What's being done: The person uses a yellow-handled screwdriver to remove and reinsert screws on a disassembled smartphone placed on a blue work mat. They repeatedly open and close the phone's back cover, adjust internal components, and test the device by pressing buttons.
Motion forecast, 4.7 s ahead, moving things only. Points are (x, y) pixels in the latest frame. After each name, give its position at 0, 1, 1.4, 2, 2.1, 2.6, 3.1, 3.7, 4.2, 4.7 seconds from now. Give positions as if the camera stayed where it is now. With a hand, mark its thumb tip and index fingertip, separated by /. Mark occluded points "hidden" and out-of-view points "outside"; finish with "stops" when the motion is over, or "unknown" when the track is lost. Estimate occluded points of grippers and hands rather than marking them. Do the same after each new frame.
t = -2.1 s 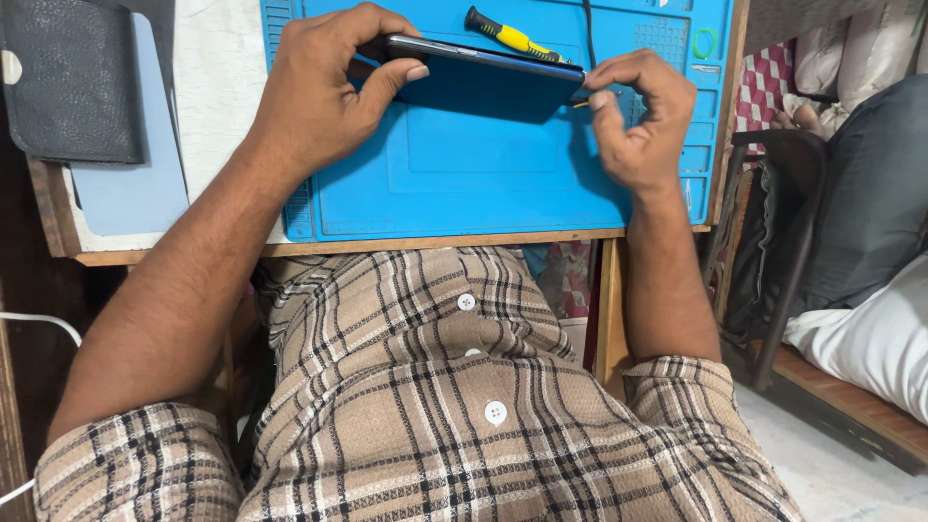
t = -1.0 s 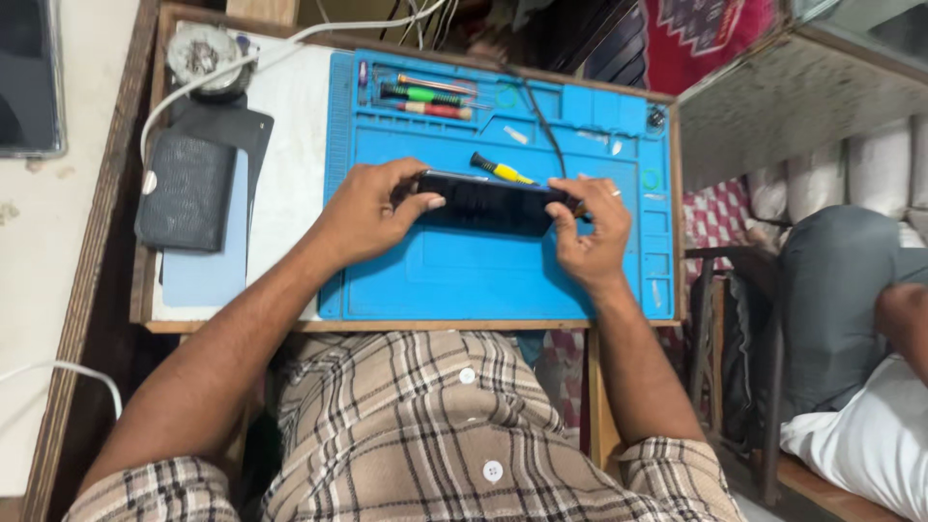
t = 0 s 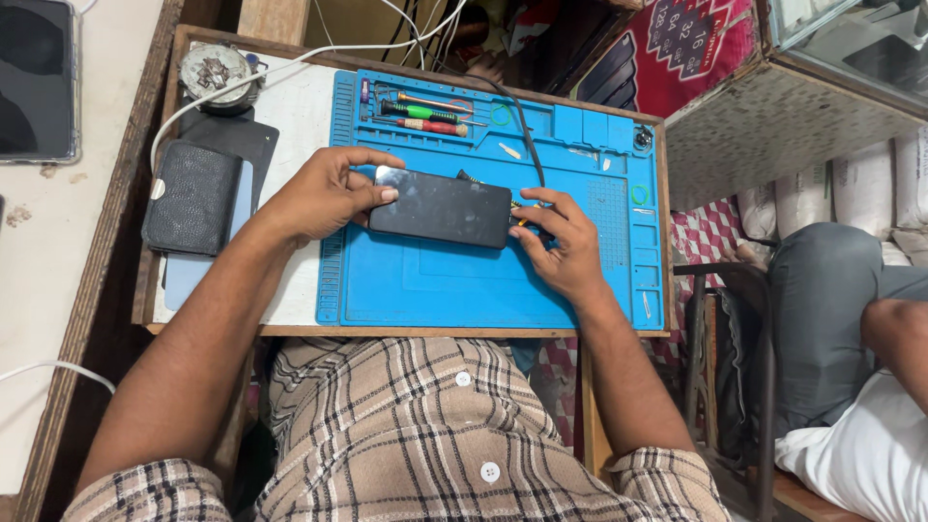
black smartphone: (441, 207) (445, 211) (446, 210) (448, 212) (448, 213) (448, 211) (443, 182) (433, 188) (428, 201) (429, 205)
yellow-handled screwdriver: (465, 177) (465, 177) (465, 177) (465, 177) (465, 177) (465, 177) (465, 177) (465, 177) (465, 177) (582, 161)
black charging cable with yellow connector: (531, 145) (515, 154) (516, 156) (516, 159) (515, 159) (512, 158) (511, 144) (574, 149) (548, 167) (548, 167)
left hand: (394, 196)/(404, 172) (395, 198)/(407, 172) (396, 198)/(409, 170) (397, 200)/(410, 172) (397, 199)/(410, 171) (398, 200)/(412, 170) (387, 178)/(396, 143) (380, 181)/(391, 150) (382, 192)/(393, 165) (384, 197)/(396, 169)
right hand: (512, 232)/(516, 214) (520, 234)/(527, 215) (525, 236)/(533, 221) (522, 238)/(531, 222) (522, 236)/(531, 221) (524, 234)/(530, 222) (545, 211)/(546, 192) (594, 213)/(574, 201) (579, 196)/(586, 173) (603, 178)/(609, 172)

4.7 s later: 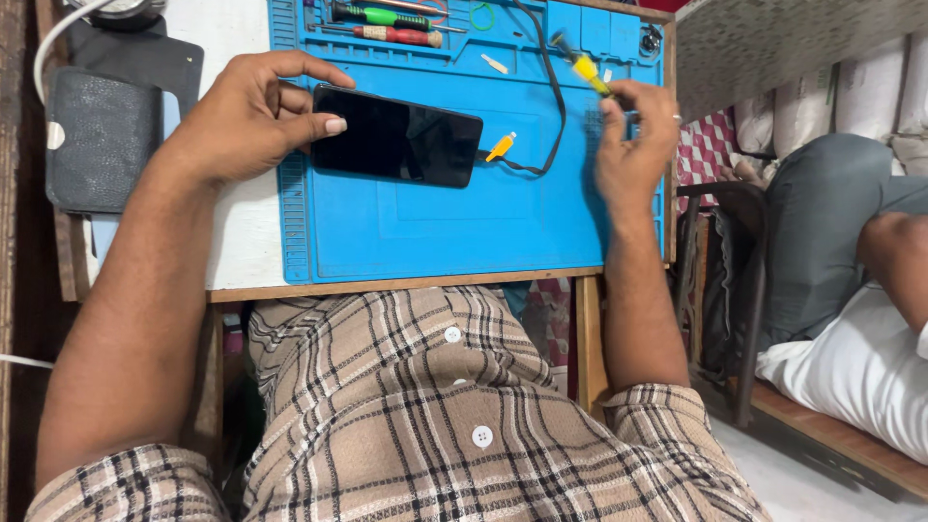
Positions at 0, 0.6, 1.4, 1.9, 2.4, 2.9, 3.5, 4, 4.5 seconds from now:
black smartphone: (396, 136) (381, 84) (424, 99) (395, 110) (428, 103) (399, 127) (366, 96) (372, 107) (386, 121)
phone back cover: hidden hidden (427, 96) (398, 110) (428, 98) hidden hidden hidden hidden
yellow-handled screwdriver: (592, 75) (604, 111) stops
black charging cable with yellow connector: (560, 101) (560, 101) (625, 77) (549, 84) (549, 40) (574, 63) (545, 66) (545, 66) (534, 53)
left hand: (339, 128)/(350, 91) (315, 82)/(314, 36) (342, 108)/(345, 108) (329, 103)/(304, 136) (358, 103)/(328, 66) (371, 133)/(346, 28) (330, 92)/(309, 24) (340, 100)/(327, 49) (357, 116)/(347, 59)
right hand: (600, 98)/(608, 89) (594, 121)/(610, 84) (622, 59)/(631, 53) (536, 177)/(529, 67) (494, 125)/(517, 118) (482, 143)/(495, 136) (519, 135)/(533, 118) (488, 157)/(505, 105) (467, 155)/(474, 131)

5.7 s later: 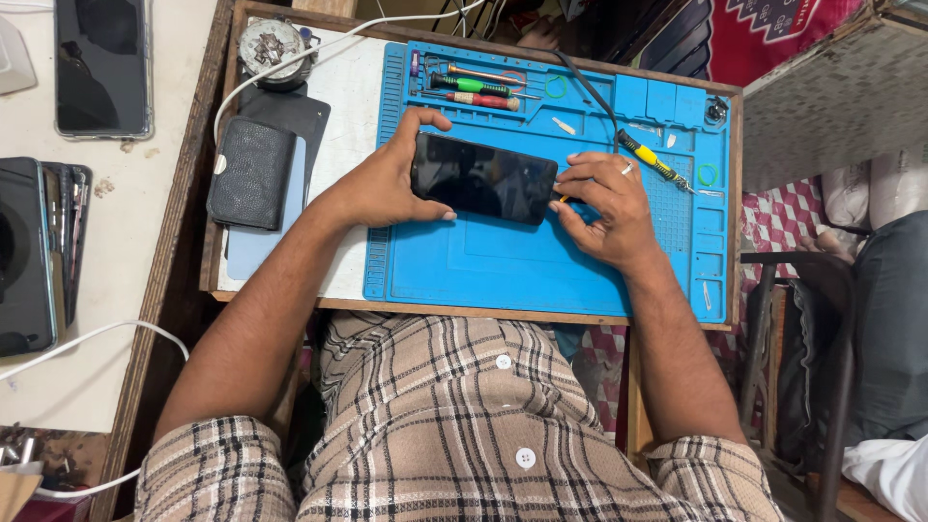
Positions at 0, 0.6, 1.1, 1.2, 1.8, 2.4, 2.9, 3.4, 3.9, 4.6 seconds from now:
left hand: (448, 220)/(442, 126) (446, 217)/(441, 126) (450, 215)/(448, 125) (450, 215)/(450, 124) (455, 213)/(453, 126) (458, 216)/(457, 128) (459, 217)/(458, 130) stops

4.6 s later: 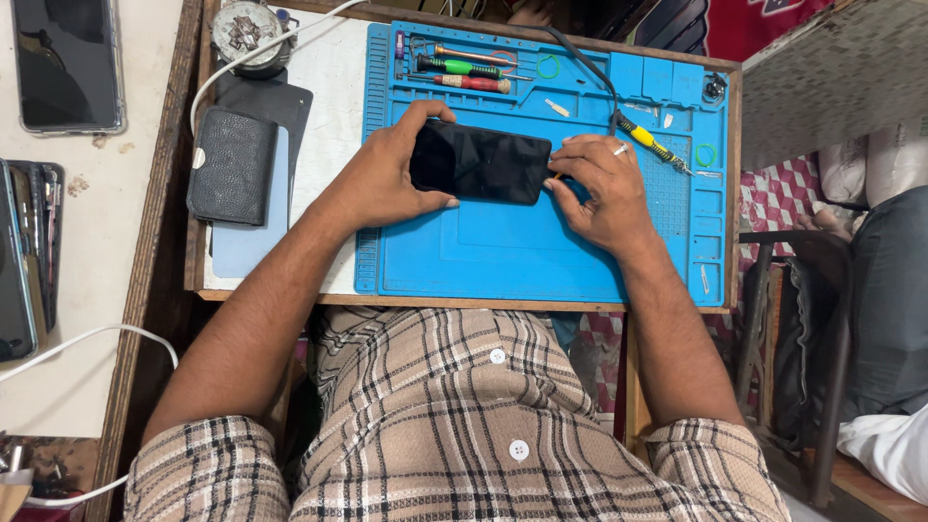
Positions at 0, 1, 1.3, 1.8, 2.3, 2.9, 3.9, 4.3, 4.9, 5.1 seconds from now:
left hand: (452, 205)/(448, 118) (451, 207)/(447, 117) (451, 209)/(448, 118) (451, 214)/(448, 119) (447, 208)/(440, 114) (452, 208)/(440, 118) (452, 214)/(465, 132) (452, 219)/(469, 134) (451, 221)/(460, 136) (450, 221)/(457, 137)

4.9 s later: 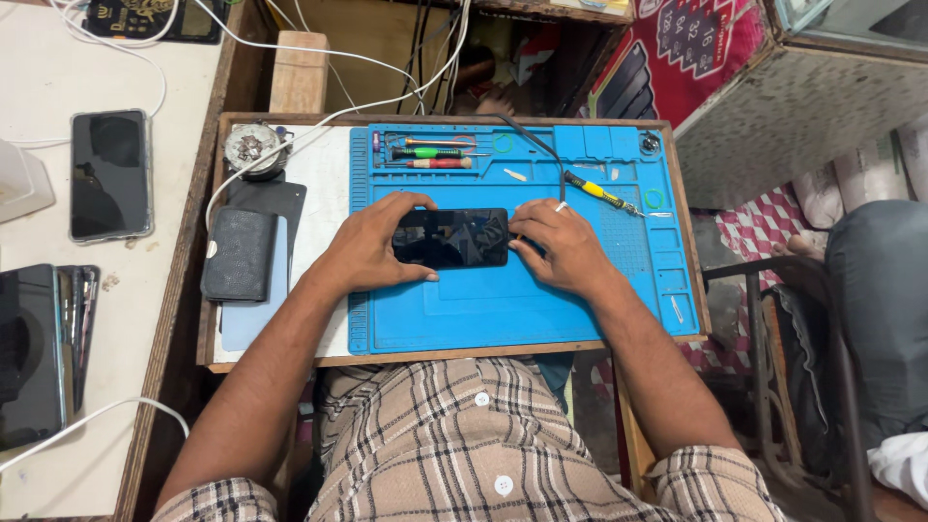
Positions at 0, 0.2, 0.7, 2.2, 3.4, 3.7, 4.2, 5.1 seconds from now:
black smartphone: (451, 238) (449, 239) (450, 238) (450, 244) (462, 246) (471, 235) (473, 243) (481, 244)
yellow-handled screwdriver: (605, 196) (605, 196) (605, 196) (605, 196) (605, 196) (605, 196) (612, 201) (645, 226)
black charging cable with yellow connector: (557, 157) (555, 158) (555, 157) (551, 164) (549, 161) (551, 167) (575, 208) (575, 208)
left hand: (432, 282)/(432, 210) (432, 282)/(430, 211) (430, 285)/(426, 207) (428, 284)/(421, 213) (430, 300)/(437, 217) (427, 248)/(431, 218) (434, 244)/(436, 226) (440, 240)/(449, 216)
right hand: (512, 247)/(513, 232) (512, 247)/(512, 232) (511, 247)/(511, 231) (512, 247)/(509, 231) (532, 241)/(535, 236) (538, 231)/(546, 241) (592, 195)/(590, 193) (627, 227)/(640, 216)

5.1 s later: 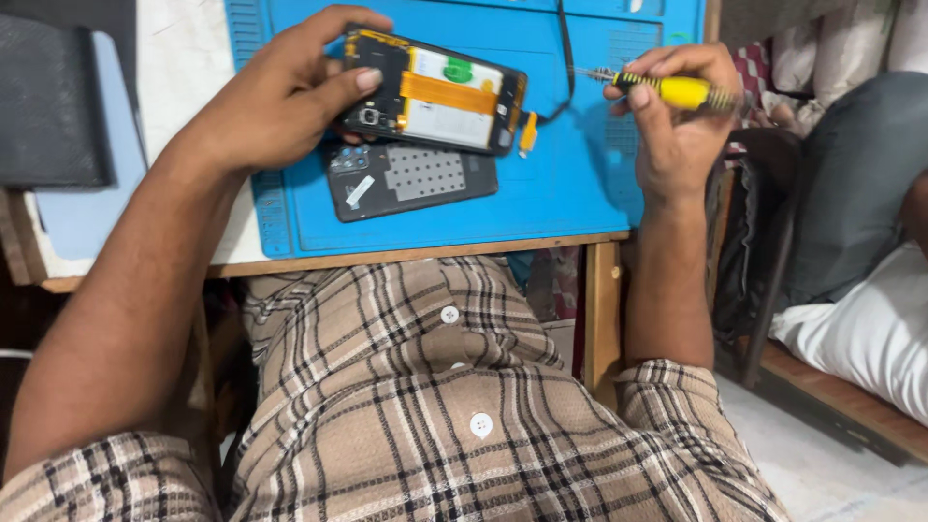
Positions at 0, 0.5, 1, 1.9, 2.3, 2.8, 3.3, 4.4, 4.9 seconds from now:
yellow-handled screwdriver: (660, 88) (579, 110) (538, 164) (487, 159) (497, 158) (443, 157) (432, 154) (421, 151) (432, 142)
left hand: (370, 79)/(382, 37) (379, 139)/(357, 37) (358, 145)/(348, 48) (360, 141)/(329, 64) (362, 141)/(324, 73) (361, 145)/(340, 49) (369, 140)/(348, 48) (352, 139)/(363, 24) (350, 135)/(368, 24)
right hand: (642, 89)/(662, 73) (561, 112)/(572, 99) (529, 157)/(535, 145) (480, 155)/(489, 146) (488, 151)/(497, 143) (442, 149)/(449, 140) (442, 150)/(444, 140) (417, 148)/(414, 131) (412, 150)/(405, 127)

